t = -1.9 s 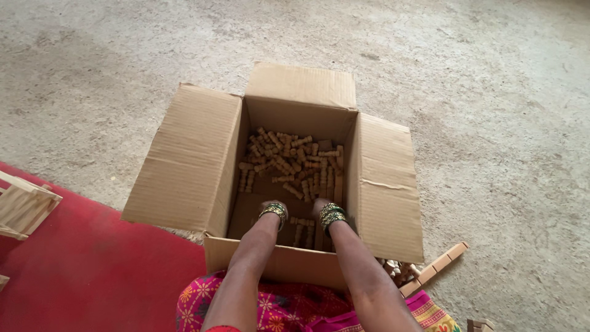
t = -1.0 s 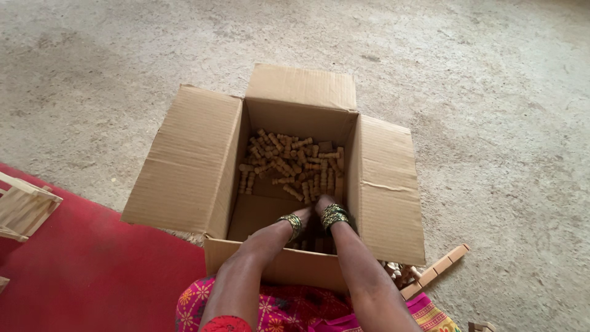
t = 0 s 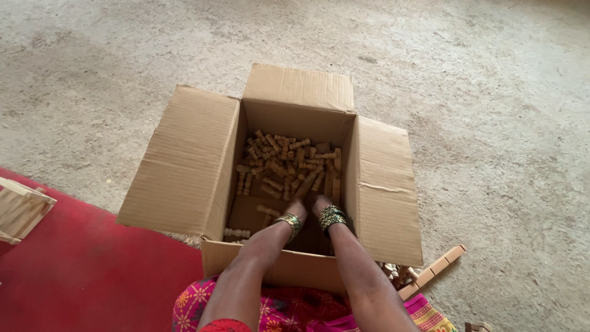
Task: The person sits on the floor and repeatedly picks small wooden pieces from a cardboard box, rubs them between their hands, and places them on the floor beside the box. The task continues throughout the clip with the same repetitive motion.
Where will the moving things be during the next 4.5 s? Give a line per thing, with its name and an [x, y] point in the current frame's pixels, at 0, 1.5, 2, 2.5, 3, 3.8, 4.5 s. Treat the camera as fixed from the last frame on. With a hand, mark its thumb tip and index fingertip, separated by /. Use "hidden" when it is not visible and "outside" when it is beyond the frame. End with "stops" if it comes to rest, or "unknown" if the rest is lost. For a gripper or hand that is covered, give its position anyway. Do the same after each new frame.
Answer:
long wooden bar: [306, 186] [323, 188] [319, 194] [328, 165] [329, 178] [319, 156] [330, 161]
left hand: [303, 218]/[302, 213] [282, 201]/[272, 175] [297, 200]/[289, 170] [309, 200]/[309, 168] [288, 207]/[286, 192] [287, 204]/[279, 197] [281, 208]/[275, 198]
right hand: [306, 200]/[306, 201] [325, 197]/[325, 192] [311, 192]/[319, 177] [341, 162]/[330, 154] [316, 173]/[324, 168] [314, 153]/[317, 149] [321, 160]/[324, 154]

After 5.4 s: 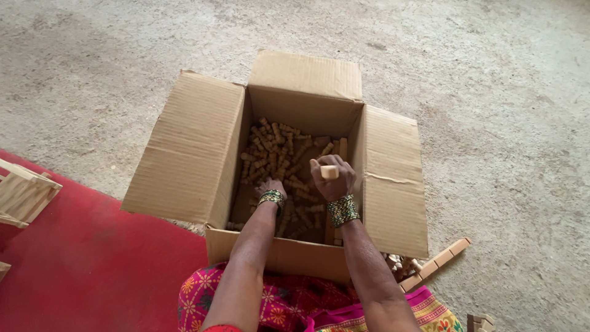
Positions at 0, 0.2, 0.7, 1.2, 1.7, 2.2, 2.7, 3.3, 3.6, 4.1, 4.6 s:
handful of small wooden spindles: hidden hidden hidden hidden [301, 215] [298, 191] [334, 192] [420, 260] [407, 258] [394, 255] [400, 253]
left hand: [284, 196]/[277, 181] [286, 196]/[275, 176] [291, 201]/[290, 176] [290, 198]/[284, 179] [298, 218]/[293, 216] [300, 192]/[302, 175] [335, 190]/[336, 177] [427, 288]/[422, 256] [415, 275]/[406, 251] [402, 265]/[399, 263] [401, 276]/[399, 258]
right hand: [313, 160]/[319, 165] [311, 167]/[314, 165] [323, 200]/[321, 202] [294, 206]/[296, 187] [304, 214]/[302, 197] [299, 196]/[298, 180] [335, 195]/[335, 184] [433, 247]/[425, 242] [415, 242]/[410, 238] [399, 245]/[396, 240] [406, 243]/[410, 238]

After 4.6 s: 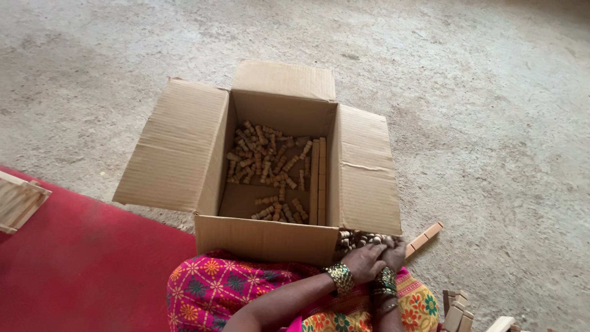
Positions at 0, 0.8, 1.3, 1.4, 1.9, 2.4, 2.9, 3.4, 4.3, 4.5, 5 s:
handful of small wooden spindles: hidden hidden hidden hidden [284, 217] [280, 211] [280, 209] [284, 186] [300, 199] [324, 236] [371, 258]
left hand: [384, 264]/[382, 249] [297, 176]/[295, 170] [281, 213]/[276, 206] [282, 214]/[278, 207] [280, 215]/[276, 207] [278, 214]/[273, 208] [277, 210]/[272, 204] [288, 183]/[284, 177] [300, 196]/[296, 183] [328, 243]/[324, 220] [375, 281]/[369, 252]
right hand: [389, 235]/[391, 230] [375, 193]/[369, 189] [271, 178]/[269, 172] [273, 185]/[274, 180] [290, 222]/[290, 214] [277, 216]/[281, 207] [274, 217]/[276, 201] [284, 183]/[284, 173] [300, 201]/[298, 189] [315, 232]/[317, 217] [362, 242]/[366, 229]

